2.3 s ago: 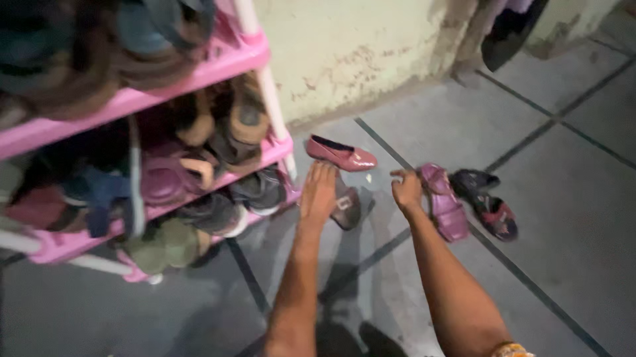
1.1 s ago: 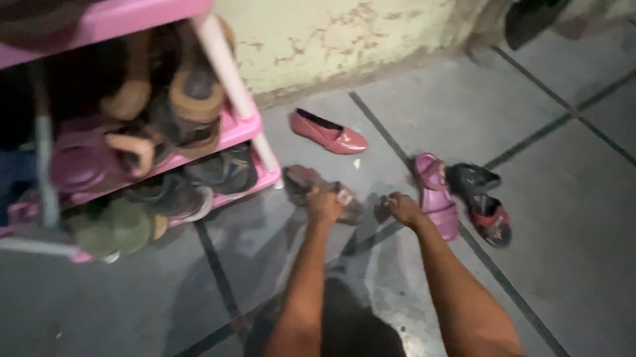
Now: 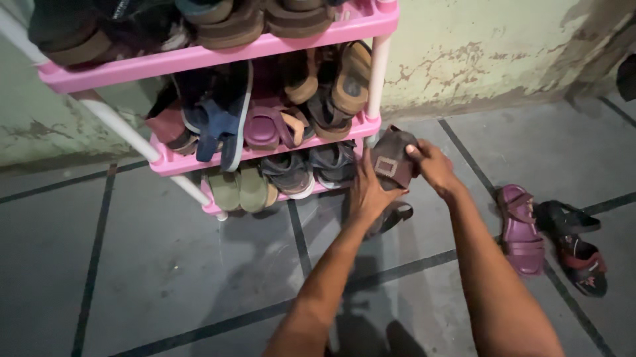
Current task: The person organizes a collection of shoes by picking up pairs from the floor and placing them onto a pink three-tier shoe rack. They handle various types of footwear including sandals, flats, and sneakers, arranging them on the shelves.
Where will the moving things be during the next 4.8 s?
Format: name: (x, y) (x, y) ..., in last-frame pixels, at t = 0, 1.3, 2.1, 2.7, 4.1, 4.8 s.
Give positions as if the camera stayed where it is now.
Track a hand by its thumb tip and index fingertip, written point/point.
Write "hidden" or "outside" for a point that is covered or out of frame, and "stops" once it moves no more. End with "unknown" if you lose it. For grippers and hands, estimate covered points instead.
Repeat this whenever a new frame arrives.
brown sandal with square buckle: (390, 174) (313, 116) (420, 198) (427, 209) stops
tan-soled slipper: (352, 77) (352, 77) (352, 77) (352, 77) (317, 81) (311, 80)
tan-soled slipper: (301, 77) hidden (294, 88) (300, 78) (277, 79) (271, 80)
left hand: (408, 191)/(366, 145) (278, 129)/(292, 147) (317, 97)/(313, 91) (306, 107)/(299, 78) (297, 127)/(290, 79) (299, 106)/(292, 73)
right hand: (408, 148)/(406, 153) (380, 89)/(368, 95) (444, 172)/(445, 172) (407, 113)/(414, 108) (309, 123)/(312, 107) (321, 119)/(346, 85)

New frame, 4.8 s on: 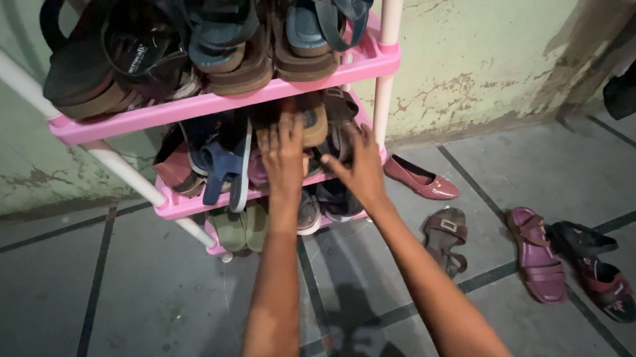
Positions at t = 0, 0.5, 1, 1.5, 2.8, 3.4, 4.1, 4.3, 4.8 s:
brown sandal with square buckle: (445, 242) (445, 242) (445, 242) (445, 242) (445, 240) (440, 235) (450, 180) (457, 162) (440, 146)
brown sandal with square buckle: (340, 117) (338, 125) (395, 121) (479, 139) (517, 210) (483, 230) (498, 190) (505, 167) (527, 155)
left hand: (304, 147)/(297, 116) (297, 149)/(286, 114) (296, 139)/(296, 121) (395, 156)/(378, 141) (441, 268)/(418, 261) (434, 256)/(424, 253) (430, 192)/(413, 191) (426, 184)/(417, 177) (378, 159)/(377, 139)
right hand: (327, 158)/(350, 124) (351, 135)/(354, 121) (431, 89)/(435, 85) (499, 120)/(505, 117) (512, 217)/(520, 219) (496, 231)/(495, 231) (504, 207)/(495, 206) (515, 199)/(505, 193) (549, 209)/(514, 184)

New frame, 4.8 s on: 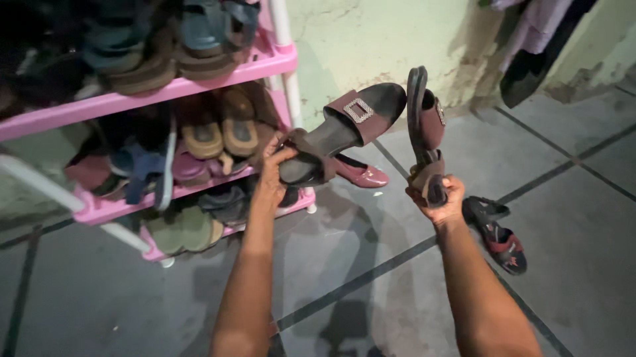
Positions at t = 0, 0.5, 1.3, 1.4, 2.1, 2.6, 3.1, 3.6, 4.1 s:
brown sandal with square buckle: (340, 132) (274, 164) (324, 172) (329, 175) (278, 172) (252, 180) (198, 142) (129, 46) (160, 72)
brown sandal with square buckle: (425, 137) (351, 153) (378, 179) (383, 177) (321, 140) (301, 115) (272, 68) (318, 28) (305, 32)
left hand: (295, 150)/(294, 132) (246, 194)/(240, 154) (322, 191)/(313, 173) (323, 195)/(318, 175) (314, 164)/(305, 147) (297, 145)/(292, 135) (258, 99)/(245, 88) (257, 92)/(236, 51) (232, 103)/(214, 73)
right hand: (446, 182)/(421, 164) (365, 192)/(344, 179) (381, 169)/(366, 170) (384, 166)/(371, 168) (316, 129)/(315, 128) (305, 157)/(332, 82) (299, 130)/(315, 89) (303, 89)/(306, 68) (316, 72)/(319, 62)

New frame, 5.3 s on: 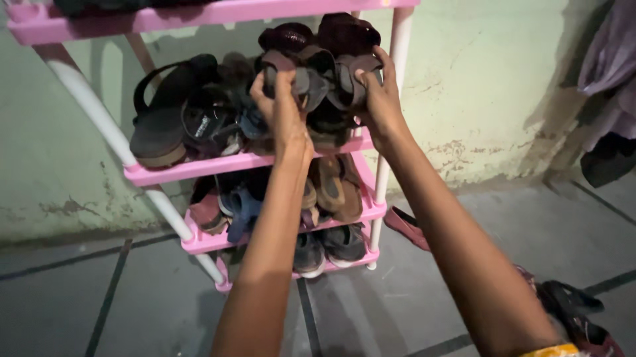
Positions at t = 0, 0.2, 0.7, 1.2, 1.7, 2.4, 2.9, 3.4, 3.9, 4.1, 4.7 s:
brown sandal with square buckle: (291, 67) (297, 72) (304, 60) (303, 72) (288, 55) (269, 71) (268, 73) (276, 72) (267, 84) stops
brown sandal with square buckle: (351, 60) (351, 71) (363, 88) (378, 97) (369, 68) (330, 81) (328, 79) (332, 76) (331, 82) (330, 80) (336, 75)
left hand: (289, 75)/(270, 68) (278, 71)/(270, 77) (318, 89)/(283, 61) (311, 112)/(289, 64) (292, 77)/(268, 62) (301, 137)/(270, 76) (284, 168)/(279, 78) (312, 142)/(290, 70) (303, 161)/(276, 85) (304, 152)/(268, 86) (319, 143)/(263, 87)
right hand: (358, 75)/(373, 48) (362, 77)/(365, 67) (334, 96)/(368, 78) (339, 104)/(361, 80) (349, 95)/(362, 72) (298, 146)/(319, 86) (311, 157)/(320, 92) (335, 150)/(339, 86) (331, 150)/(340, 92) (330, 147)/(338, 92) (334, 116)/(346, 81)

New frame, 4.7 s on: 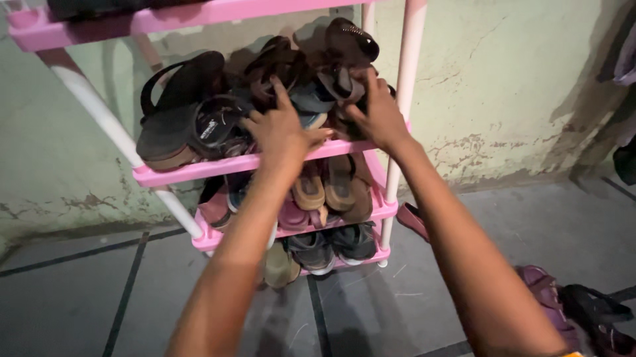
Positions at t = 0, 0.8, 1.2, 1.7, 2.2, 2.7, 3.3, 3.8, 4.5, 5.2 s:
brown sandal with square buckle: (275, 71) (289, 49) (302, 51) (305, 60) (303, 52) (296, 53) (288, 57) (293, 67) hidden hidden
brown sandal with square buckle: (346, 61) (345, 64) (351, 66) (356, 64) (352, 62) (360, 60) (348, 62) (354, 65) hidden hidden
left hand: (328, 135)/(269, 75) (305, 72)/(275, 52) (293, 81)/(290, 69) (319, 85)/(281, 67) (312, 108)/(289, 66) (304, 91)/(302, 73) (320, 106)/(299, 75) (334, 195)/(329, 178) (386, 282)/(393, 278) (463, 293)/(466, 274)
right hand: (344, 105)/(357, 68) (343, 112)/(360, 74) (352, 107)/(361, 75) (360, 93)/(373, 68) (338, 113)/(357, 61) (339, 110)/(349, 72) (348, 105)/(360, 70) (359, 178)/(373, 146) (470, 310)/(476, 300) (544, 318)/(562, 303)

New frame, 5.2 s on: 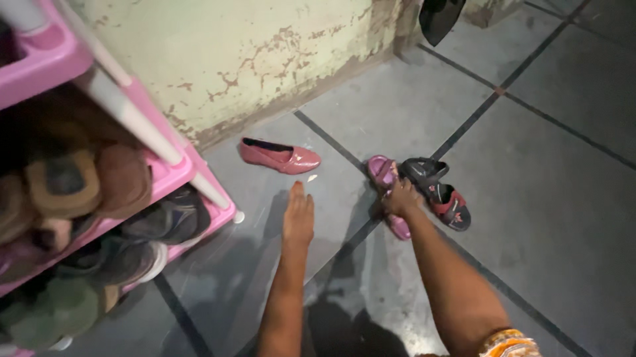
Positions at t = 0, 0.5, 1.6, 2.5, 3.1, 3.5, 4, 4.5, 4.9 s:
glossy pink flat shoe: (279, 156) (279, 156) (287, 189) (295, 188) (343, 167) stops
purple heeled sandal: (389, 196) (389, 196) (360, 196) (362, 199) (308, 167) (369, 149) (422, 167) (393, 166) (367, 144)
black sandal with red strap: (436, 192) (436, 192) (414, 185) (401, 191) (360, 183) (424, 154) (473, 147) (433, 152) (417, 147)
left hand: (309, 215)/(308, 194) (291, 184)/(283, 161) (299, 205)/(298, 188) (269, 218)/(267, 212) (290, 170)/(289, 167) (364, 111)/(345, 118) (404, 141)/(401, 141) (376, 149)/(375, 150) (347, 130)/(344, 133)
right hand: (383, 199)/(394, 177) (347, 197)/(362, 181) (363, 186)/(375, 165) (343, 198)/(351, 192) (323, 164)/(329, 164) (377, 130)/(379, 124) (455, 144)/(455, 138) (431, 158)/(424, 152) (424, 151)/(417, 141)

